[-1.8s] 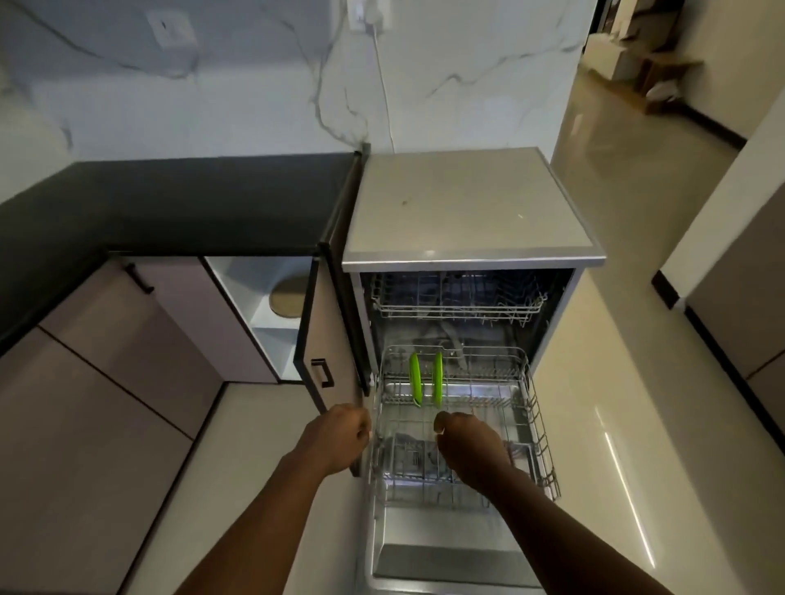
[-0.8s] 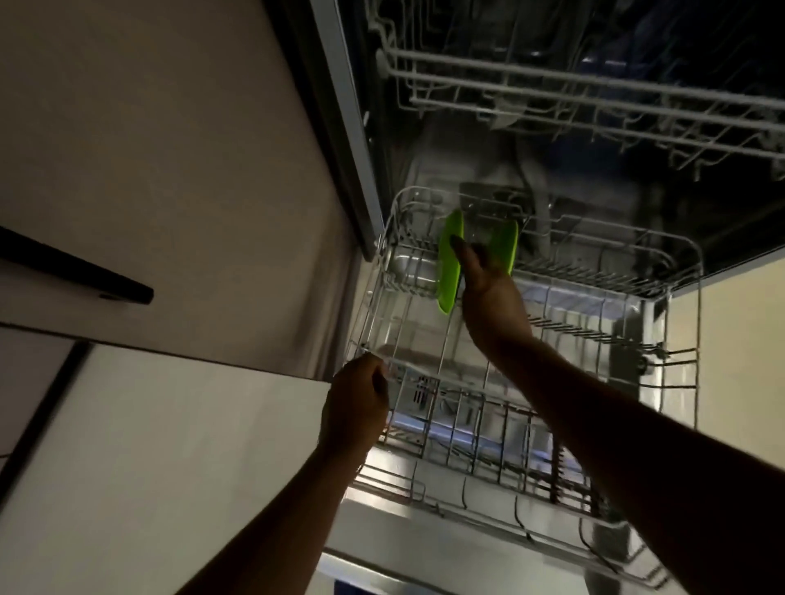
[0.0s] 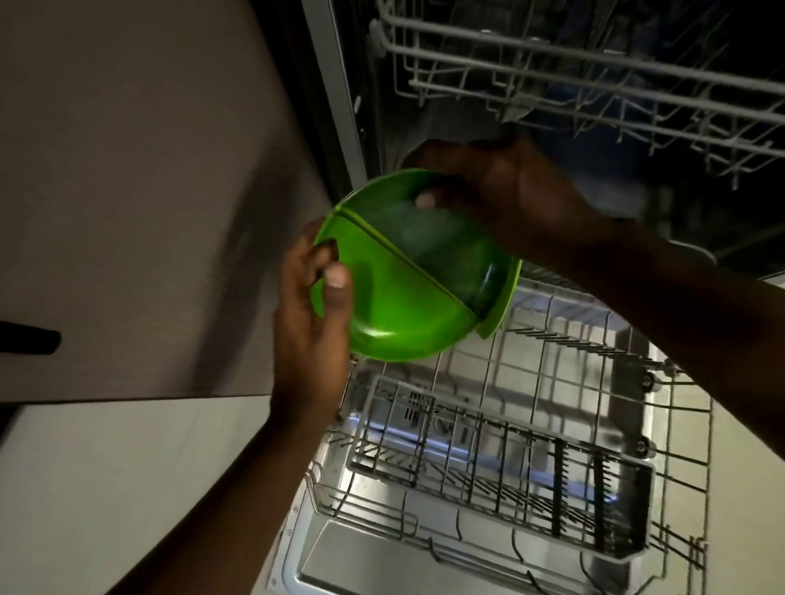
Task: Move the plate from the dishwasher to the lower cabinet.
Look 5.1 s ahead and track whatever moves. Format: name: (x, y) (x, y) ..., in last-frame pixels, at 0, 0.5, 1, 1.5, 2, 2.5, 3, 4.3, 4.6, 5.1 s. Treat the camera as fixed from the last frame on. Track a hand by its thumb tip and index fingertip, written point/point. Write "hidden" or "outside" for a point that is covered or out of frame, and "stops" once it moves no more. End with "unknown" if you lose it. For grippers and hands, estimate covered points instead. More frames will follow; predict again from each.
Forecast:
green leaf-pattern plate: (411, 265) (388, 344) (345, 349) (373, 351) (404, 359) hidden hidden outside outside (167, 2)
green leaf-pattern plate: (502, 294) (502, 294) (499, 282) (418, 334) (402, 363) hidden hidden outside outside outside
left hand: (338, 264)/(325, 231) (288, 297)/(320, 328) (256, 307)/(291, 351) (288, 311)/(327, 319) (293, 326)/(337, 319) unknown
right hand: (413, 186)/(405, 171) (488, 190)/(515, 184) (492, 283)/(503, 265) (483, 383)/(435, 356) (491, 374)/(479, 304) unknown

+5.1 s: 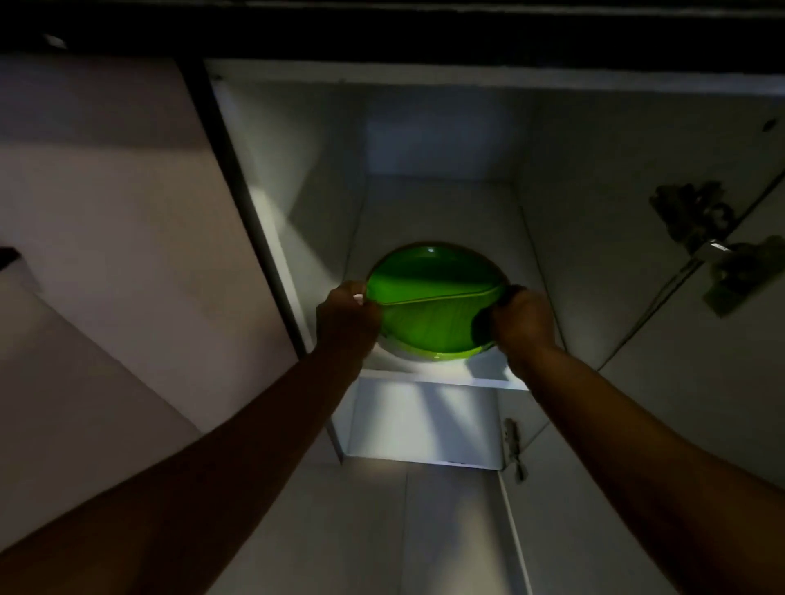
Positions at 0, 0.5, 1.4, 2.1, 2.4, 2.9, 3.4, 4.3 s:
green leaf-pattern plate: (435, 304) (438, 295) (452, 277) (444, 289) (449, 276) stops
green leaf-pattern plate: (435, 299) (439, 290) (452, 268) (444, 284) (448, 270) stops
round tan plate with patterned rim: (435, 312) (435, 312) (435, 312) (441, 296) (446, 282) stops
pinkish cabinet door with black handle: (687, 417) (687, 417) (687, 417) (687, 417) (687, 417) (687, 417) (765, 553) (522, 456)
left hand: (374, 303)/(373, 292) (382, 298)/(385, 289) (349, 408)/(365, 377) (402, 386)/(405, 360) (403, 391)/(407, 347) outside unknown
right hand: (483, 320)/(489, 312) (493, 289)/(499, 297) (489, 486)/(475, 438) (455, 387)/(470, 349) (465, 390)/(477, 357) outside unknown

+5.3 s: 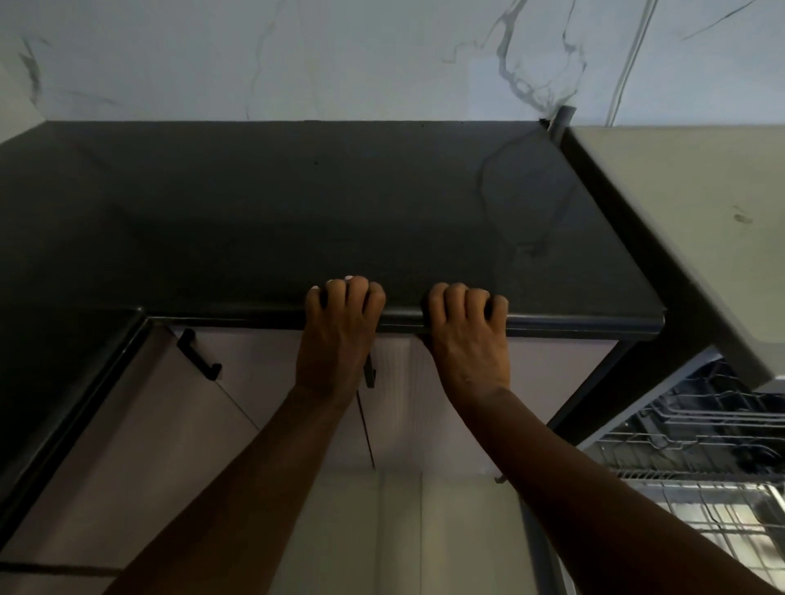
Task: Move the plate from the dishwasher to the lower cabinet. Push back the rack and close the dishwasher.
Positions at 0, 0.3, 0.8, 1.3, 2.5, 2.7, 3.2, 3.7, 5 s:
wire dishwasher rack with cutlery basket: (699, 521) (699, 521) (699, 521) (699, 521) (699, 521) (699, 521) (710, 569) (683, 499) (648, 406)
left hand: (357, 334)/(362, 294) (348, 331)/(357, 286) (363, 330)/(370, 296) outside outside outside outside outside (684, 478)/(699, 444)
right hand: (439, 341)/(448, 291) (454, 333)/(452, 294) (433, 352)/(443, 299) outside/(769, 594) outside outside outside outside (722, 476)/(716, 443)

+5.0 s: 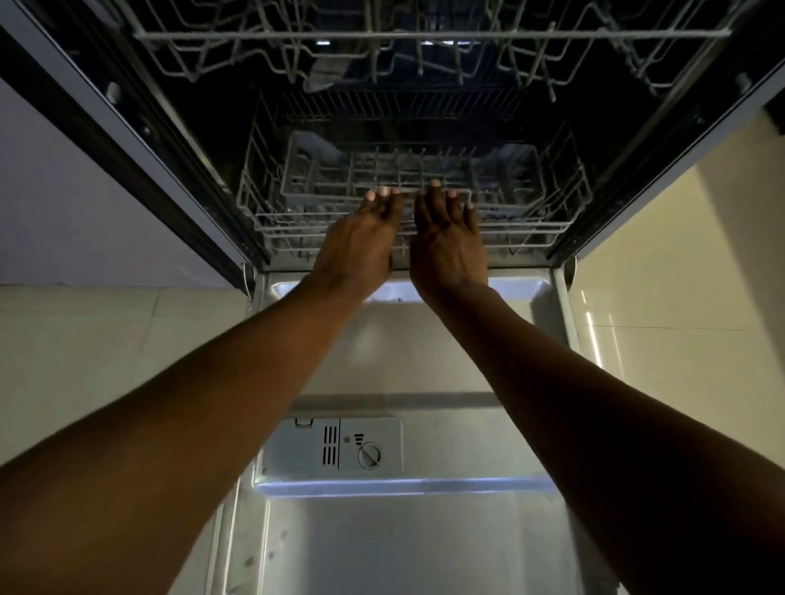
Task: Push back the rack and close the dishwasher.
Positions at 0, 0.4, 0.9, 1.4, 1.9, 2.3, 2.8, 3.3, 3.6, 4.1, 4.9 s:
silver dishwasher door: (417, 454) (417, 454) (417, 454) (417, 454) (424, 479) (445, 593) (502, 534) (511, 579) (527, 444) (522, 241) hidden
left hand: (366, 240)/(396, 183) (324, 421)/(341, 404) outside outside outside outside unknown
right hand: (424, 234)/(425, 181) (430, 505)/(418, 481) outside outside outside outside unknown

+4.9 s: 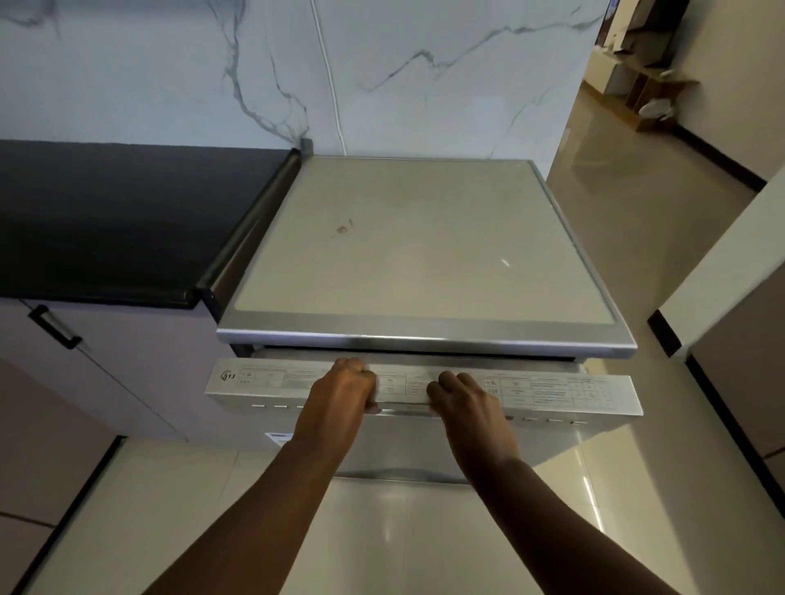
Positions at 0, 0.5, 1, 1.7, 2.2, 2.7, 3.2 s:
silver dishwasher door: (417, 427) (412, 416) (408, 417) (408, 406) (408, 404) (412, 395) (418, 381)
left hand: (373, 392)/(373, 395) (366, 385)/(377, 353) (365, 372)/(374, 336) (365, 352)/(376, 334) (365, 354)/(376, 334) (372, 360)/(379, 332) (365, 328)/(382, 325)
right hand: (448, 435)/(438, 417) (433, 388)/(426, 350) (432, 385)/(429, 328) (435, 369)/(428, 330) (431, 360)/(432, 315) (430, 361)/(431, 318) (436, 314)/(427, 319)

